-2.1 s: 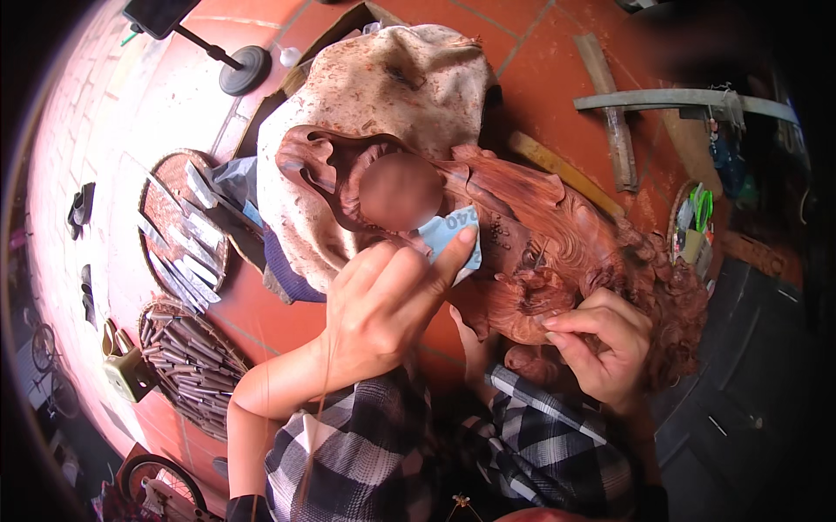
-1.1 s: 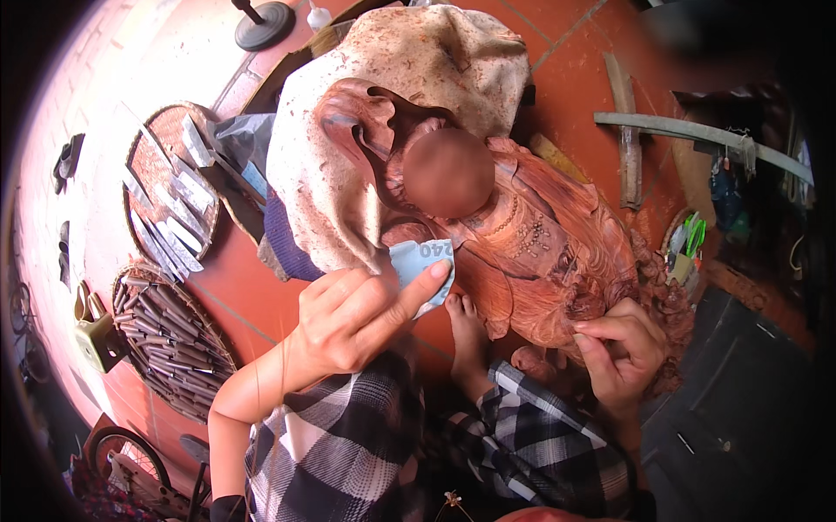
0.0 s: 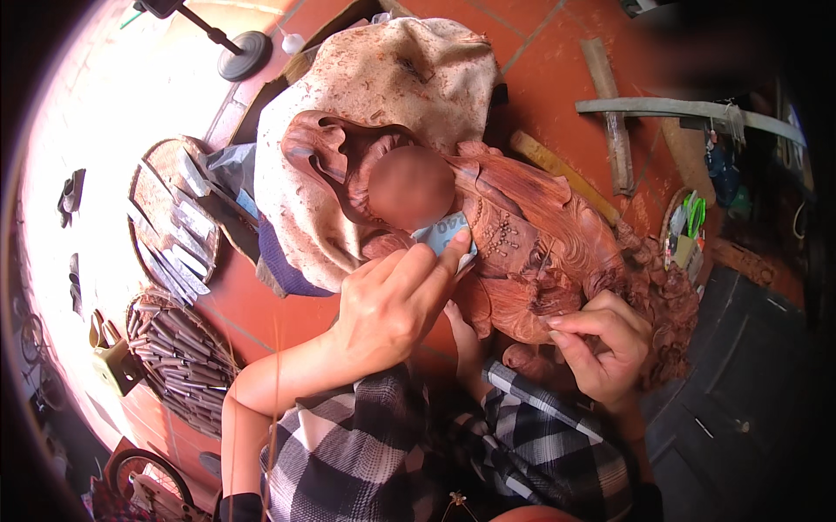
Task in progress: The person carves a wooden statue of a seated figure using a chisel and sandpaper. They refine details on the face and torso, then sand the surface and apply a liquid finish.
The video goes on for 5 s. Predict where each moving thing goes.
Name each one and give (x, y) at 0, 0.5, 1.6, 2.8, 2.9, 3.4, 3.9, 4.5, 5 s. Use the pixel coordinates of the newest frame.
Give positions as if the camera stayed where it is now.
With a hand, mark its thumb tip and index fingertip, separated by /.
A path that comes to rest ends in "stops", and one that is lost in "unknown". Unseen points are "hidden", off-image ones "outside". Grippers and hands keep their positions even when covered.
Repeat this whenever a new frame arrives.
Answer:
small blue folded sandpaper: (447, 239) (448, 233) (442, 237) (476, 243) (456, 246) (485, 220) (498, 226) (504, 256) (460, 245)
left hand: (440, 276)/(462, 225) (449, 260)/(469, 212) (430, 273)/(456, 227) (454, 282)/(487, 231) (442, 277)/(475, 234) (459, 271)/(498, 225) (465, 281)/(506, 235) (459, 307)/(516, 257) (435, 286)/(464, 243)
right hand: (552, 328)/(557, 321) (550, 325)/(554, 318) (552, 323)/(556, 318) (548, 329)/(553, 320) (546, 329)/(551, 320) (548, 324)/(553, 317) (556, 322)/(559, 314) (561, 327)/(566, 317) (567, 322)/(573, 311)

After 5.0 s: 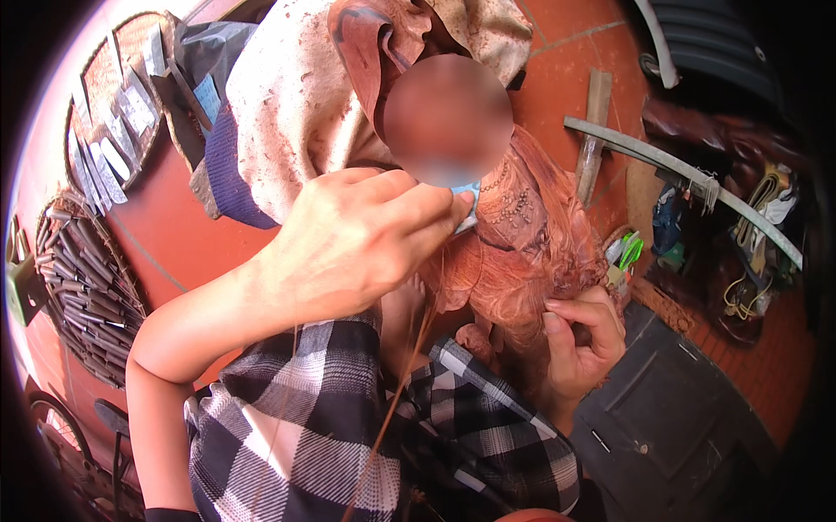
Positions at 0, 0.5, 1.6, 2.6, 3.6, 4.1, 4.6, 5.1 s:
small blue folded sandpaper: (462, 202) (223, 258) hidden hidden hidden hidden hidden hidden
left hand: (416, 242)/(471, 201) (217, 260)/(203, 262) (232, 268)/(228, 261) (343, 308)/(335, 290) (345, 308)/(345, 304) (346, 309)/(343, 305) (334, 301)/(318, 269) (325, 313)/(328, 304)
right hand: (537, 308)/(549, 299) (569, 359)/(576, 346) (527, 423)/(522, 415) (608, 301)/(628, 263) (555, 320)/(576, 242) (557, 323)/(575, 241) (566, 342)/(592, 244) (570, 324)/(607, 258)

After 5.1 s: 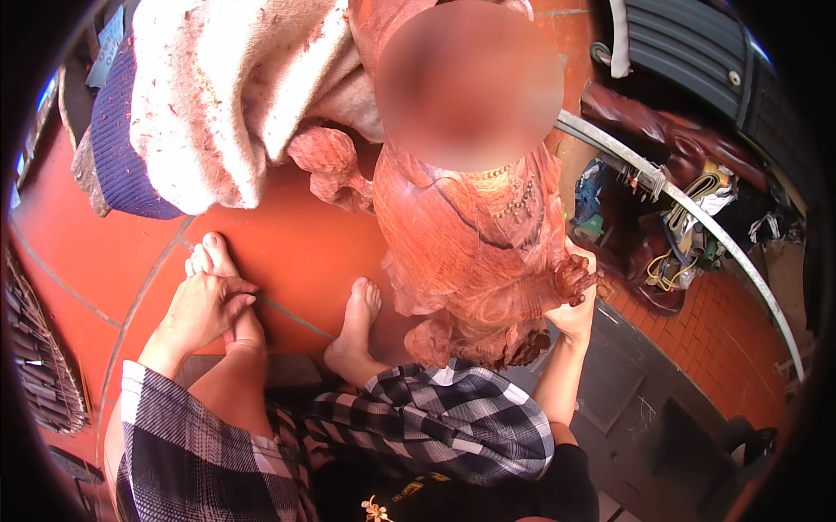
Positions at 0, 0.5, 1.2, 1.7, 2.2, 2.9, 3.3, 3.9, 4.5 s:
small blue folded sandpaper: hidden hidden hidden hidden hidden hidden (552, 389) (576, 312) (278, 399)
left hand: (248, 305)/(249, 293) (250, 296)/(249, 284) (247, 282)/(243, 267) (233, 276)/(226, 271) unknown
right hand: (519, 308)/(559, 243) (521, 288)/(560, 231) (539, 296)/(566, 259) (543, 279)/(551, 245) (537, 266)/(537, 242) (533, 278)/(535, 254) stops

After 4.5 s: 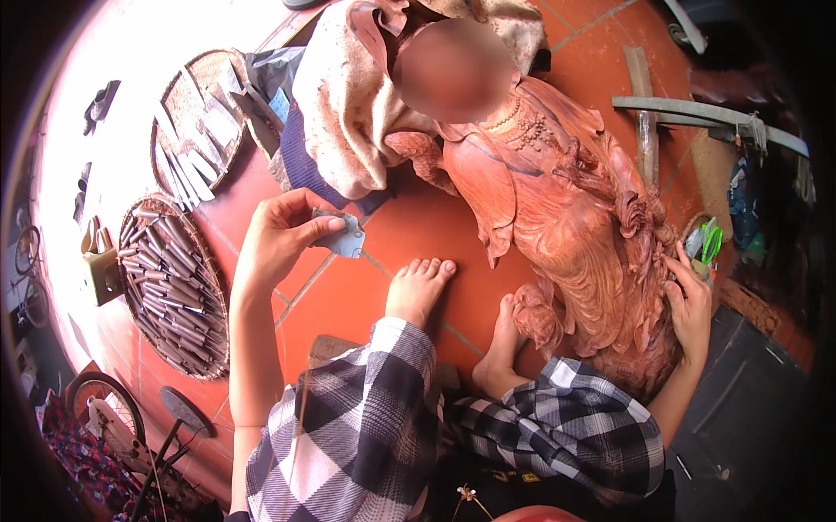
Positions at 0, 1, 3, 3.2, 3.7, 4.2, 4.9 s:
small blue folded sandpaper: (340, 234) (380, 258) (377, 197) (377, 197) hidden hidden hidden
small white squeeze bottle with thin nozzle: outside outside (630, 58) (636, 106) (635, 116) (632, 115) (629, 123)
left hand: (342, 216)/(335, 215) (400, 240)/(400, 226) outside (368, 129)/(377, 109) (437, 216)/(446, 203) (435, 213)/(440, 202) (432, 212)/(438, 201)
right hand: (663, 279)/(664, 259) (626, 273)/(658, 205) (652, 66)/(603, 34) (642, 124)/(628, 86) (627, 138)/(628, 101) (613, 143)/(625, 92) (599, 152)/(620, 96)

